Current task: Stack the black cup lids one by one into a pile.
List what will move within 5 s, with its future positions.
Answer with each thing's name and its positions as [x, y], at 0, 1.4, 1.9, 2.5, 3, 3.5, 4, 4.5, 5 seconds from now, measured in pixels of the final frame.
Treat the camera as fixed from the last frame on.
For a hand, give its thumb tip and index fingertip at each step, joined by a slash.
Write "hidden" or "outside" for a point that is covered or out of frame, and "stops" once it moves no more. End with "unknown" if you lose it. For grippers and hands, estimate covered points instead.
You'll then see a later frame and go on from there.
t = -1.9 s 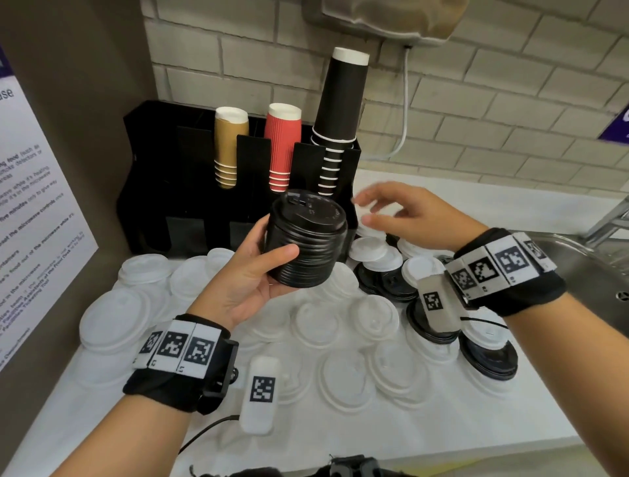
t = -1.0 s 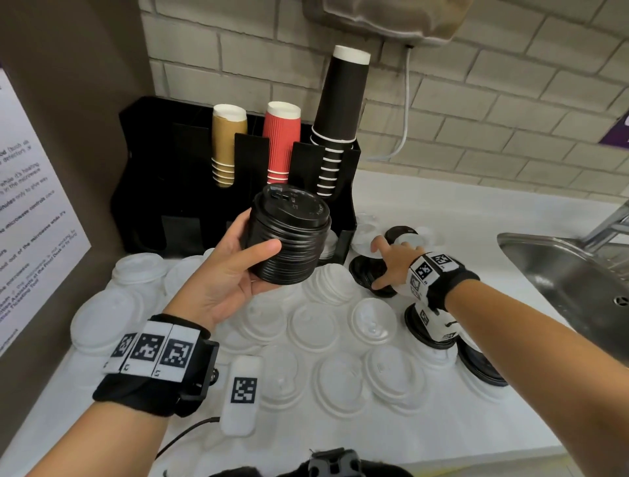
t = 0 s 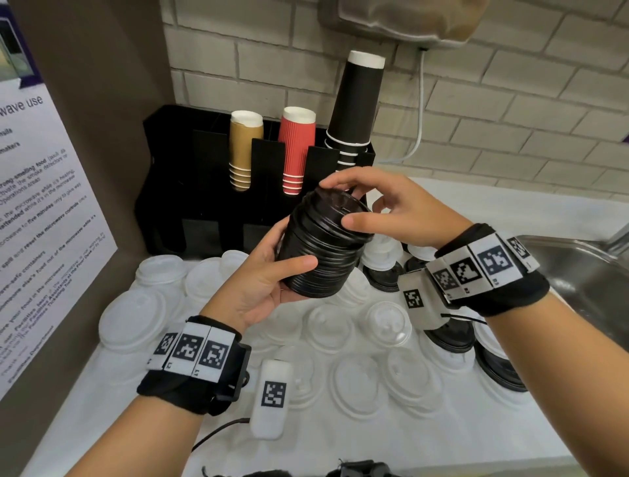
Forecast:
stack of black cup lids: [322, 246] [303, 233] [330, 246] [344, 254] [333, 251] [322, 248] [315, 224] [322, 226] [328, 231]
black cup lid: [339, 208] [321, 196] [364, 218] hidden hidden hidden hidden hidden hidden
black cup lid: [383, 278] [391, 285] [396, 223] [364, 216] [341, 215] [323, 214] [319, 190] [329, 193] [334, 199]
black cup lid: [451, 334] [451, 334] [451, 334] [451, 334] [451, 334] [451, 334] [451, 334] [451, 334] [419, 300]
left hand: [313, 262]/[308, 215] [293, 251]/[290, 208] [320, 259]/[321, 221] [335, 269]/[333, 228] [320, 261]/[322, 223] [306, 258]/[311, 218] [299, 232]/[303, 199] [308, 233]/[311, 201] [325, 239]/[318, 207]
right hand: [340, 219]/[325, 185] [383, 286]/[386, 251] [405, 218]/[389, 226] [366, 228]/[350, 195] [350, 248]/[333, 199] [334, 245]/[323, 189] [433, 278]/[445, 273] [471, 347]/[416, 306] [418, 335]/[395, 275]

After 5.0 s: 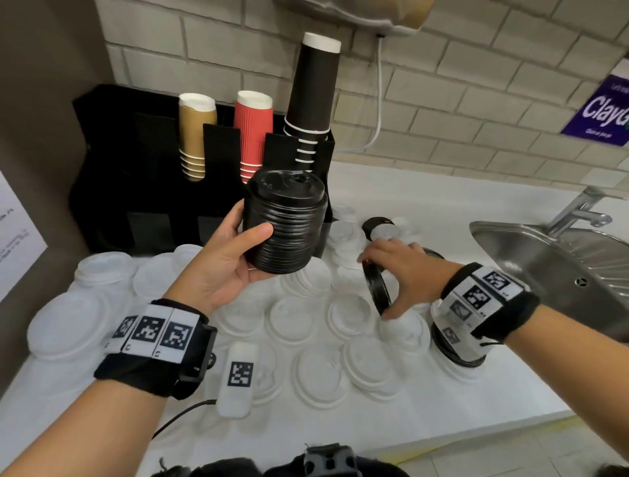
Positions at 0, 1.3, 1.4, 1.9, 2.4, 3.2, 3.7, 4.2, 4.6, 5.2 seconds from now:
stack of black cup lids: [284, 221] [318, 235] [312, 226] [300, 214] [307, 218] [322, 247] [327, 253] [332, 253] [313, 233] [314, 239]
black cup lid: [376, 287] [330, 204] [322, 193] [312, 182] [321, 187] hidden hidden hidden hidden hidden
black cup lid: [457, 350] [457, 350] [457, 350] [457, 350] [465, 348] [376, 231] [356, 228] [351, 227] [331, 207] [335, 213]
black cup lid: hidden hidden [454, 295] [454, 295] [454, 295] hidden hidden hidden [458, 304] [476, 305]
white cup lid: [452, 320] [452, 320] [452, 320] [450, 298] [393, 317] stops
left hand: [280, 229]/[274, 196] [308, 245]/[305, 211] [306, 234]/[299, 202] [293, 221]/[289, 191] [303, 225]/[295, 193] [323, 256]/[317, 217] [324, 265]/[319, 227] [325, 265]/[322, 229] [299, 244]/[297, 210] [303, 250]/[297, 215]
right hand: [378, 321]/[357, 264] [375, 212]/[371, 186] [400, 245]/[405, 235] [428, 310]/[431, 271] [444, 352]/[446, 307] [360, 227]/[358, 185] [342, 234]/[327, 183] [360, 221]/[350, 170] [444, 301]/[455, 273] [475, 300]/[464, 261]

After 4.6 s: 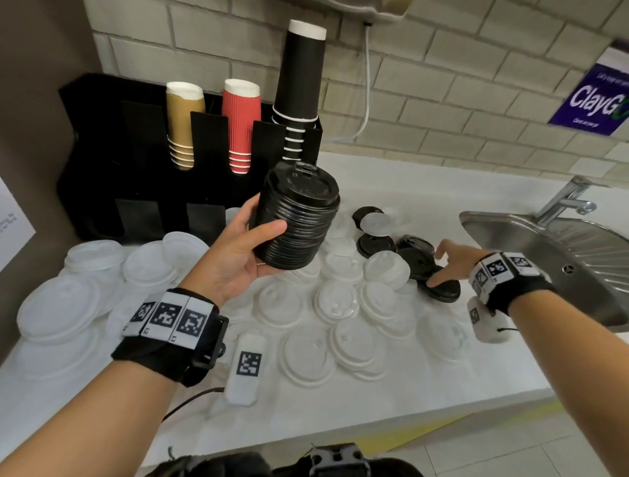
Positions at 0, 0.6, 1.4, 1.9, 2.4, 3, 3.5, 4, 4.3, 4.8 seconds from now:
stack of black cup lids: [296, 216] [297, 222] [310, 222] [315, 225] [309, 221] [306, 219] [307, 221] [311, 220] [311, 217] [282, 189]
black cup lid: [441, 287] [460, 288] [334, 185] [330, 187] [321, 188] [319, 185] hidden hidden hidden hidden
black cup lid: [417, 263] [417, 263] hidden hidden [419, 272] [421, 244] [342, 180] [325, 181] [323, 180] [289, 151]
left hand: [281, 225]/[281, 194] [285, 232]/[281, 200] [303, 234]/[298, 199] [306, 236]/[306, 201] [295, 233]/[295, 200] [293, 231]/[292, 197] [301, 231]/[297, 198] [302, 234]/[297, 195] [299, 230]/[294, 194] [267, 201]/[263, 174]
right hand: [429, 285]/[440, 258] [458, 283]/[449, 247] [330, 202]/[332, 157] [326, 200]/[318, 156] [415, 280]/[404, 246] [415, 252]/[409, 225] [345, 198]/[343, 146] [331, 194]/[310, 150] [329, 182]/[321, 135] [407, 242]/[418, 229]

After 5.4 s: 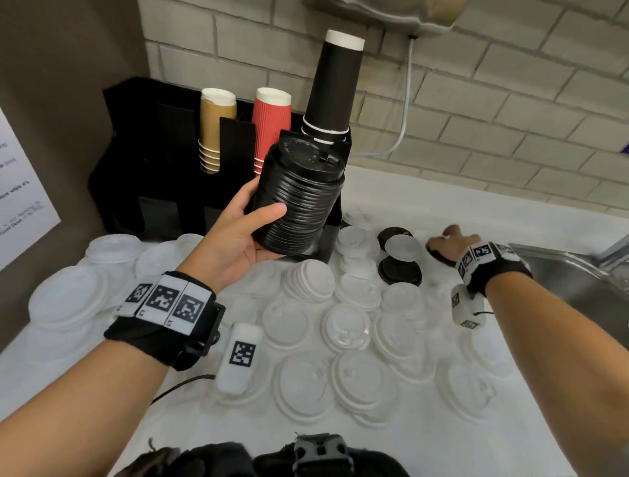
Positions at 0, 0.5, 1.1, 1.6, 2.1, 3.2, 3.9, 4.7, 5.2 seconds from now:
stack of black cup lids: [298, 196] [304, 212] [295, 211] [280, 199] [271, 190] [314, 206] [322, 213] [298, 174] [293, 168]
black cup lid: [441, 254] [347, 171] [305, 164] [291, 161] [281, 152] hidden hidden hidden hidden
black cup lid: [399, 271] [399, 271] [399, 271] [399, 271] [394, 269] [339, 165] [334, 168] [313, 133] [310, 128]
left hand: [282, 207]/[280, 177] [294, 223]/[287, 191] [284, 223]/[281, 187] [266, 209]/[266, 181] [254, 200]/[253, 172] [305, 218]/[300, 185] [311, 227]/[305, 193] [282, 189]/[275, 160] [277, 183]/[269, 155]
right hand: [430, 240]/[448, 234] [355, 188]/[337, 139] [312, 184]/[280, 146] [364, 183]/[361, 181] [388, 271]/[390, 251] [347, 183]/[329, 141] [340, 192]/[315, 150] [381, 238]/[395, 227] [385, 237]/[389, 225]

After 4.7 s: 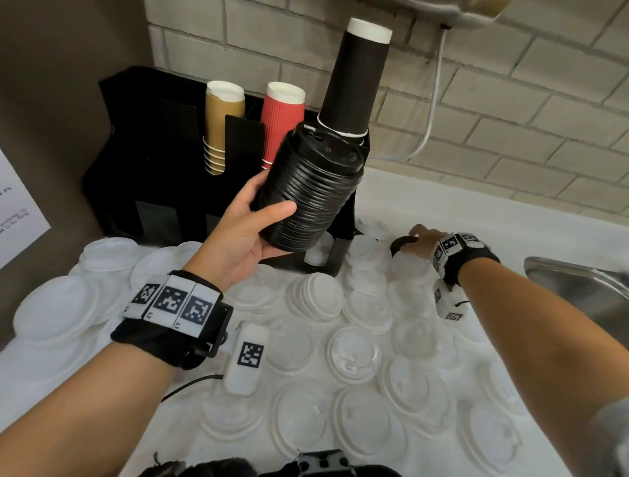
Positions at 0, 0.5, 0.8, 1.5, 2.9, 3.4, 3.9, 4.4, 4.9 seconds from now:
stack of black cup lids: [309, 188] [303, 180] [315, 189] [336, 217] [305, 188] [297, 180] [299, 188] [289, 199] [255, 210]
black cup lid: [403, 245] [403, 244] [411, 191] [369, 174] [320, 142] [314, 136] [317, 142] hidden hidden
black cup lid: hidden hidden hidden hidden [363, 243] [356, 243] [391, 181] [311, 147] [263, 155]
left hand: [290, 206]/[284, 169] [285, 199]/[277, 163] [299, 206]/[289, 170] [323, 238]/[313, 194] [287, 209]/[277, 174] [285, 202]/[268, 167] [282, 208]/[271, 174] [273, 222]/[263, 185] [234, 231]/[232, 190]
right hand: [395, 249]/[410, 237] [399, 247]/[404, 234] [405, 179]/[418, 171] [367, 182]/[351, 145] [368, 258]/[366, 234] [359, 254]/[345, 234] [388, 184]/[400, 160] [319, 160]/[308, 117] [258, 173]/[239, 130]

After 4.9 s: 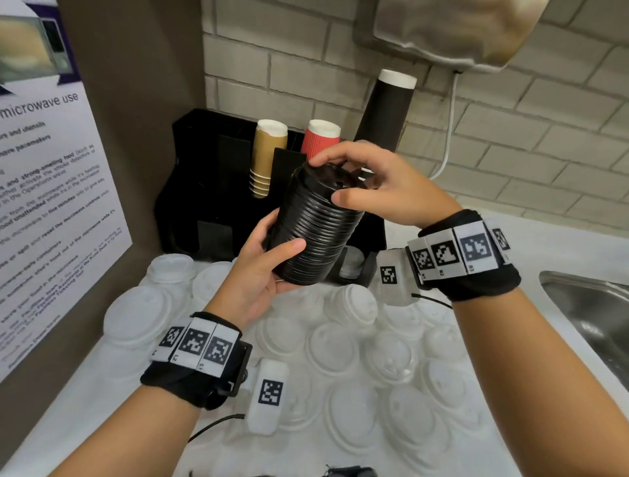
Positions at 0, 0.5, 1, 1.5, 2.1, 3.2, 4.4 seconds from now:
stack of black cup lids: [314, 225] [237, 170] [214, 97] [198, 100] [183, 109] [182, 265] [109, 379]
black cup lid: [332, 181] [246, 117] hidden hidden hidden hidden hidden
left hand: [301, 242]/[292, 209] [217, 190]/[216, 163] [190, 118]/[191, 100] [171, 122]/[165, 92] [156, 135]/[160, 111] [204, 249]/[192, 204] [157, 309]/[122, 311]
right hand: [330, 195]/[314, 162] [261, 310]/[263, 297] unknown

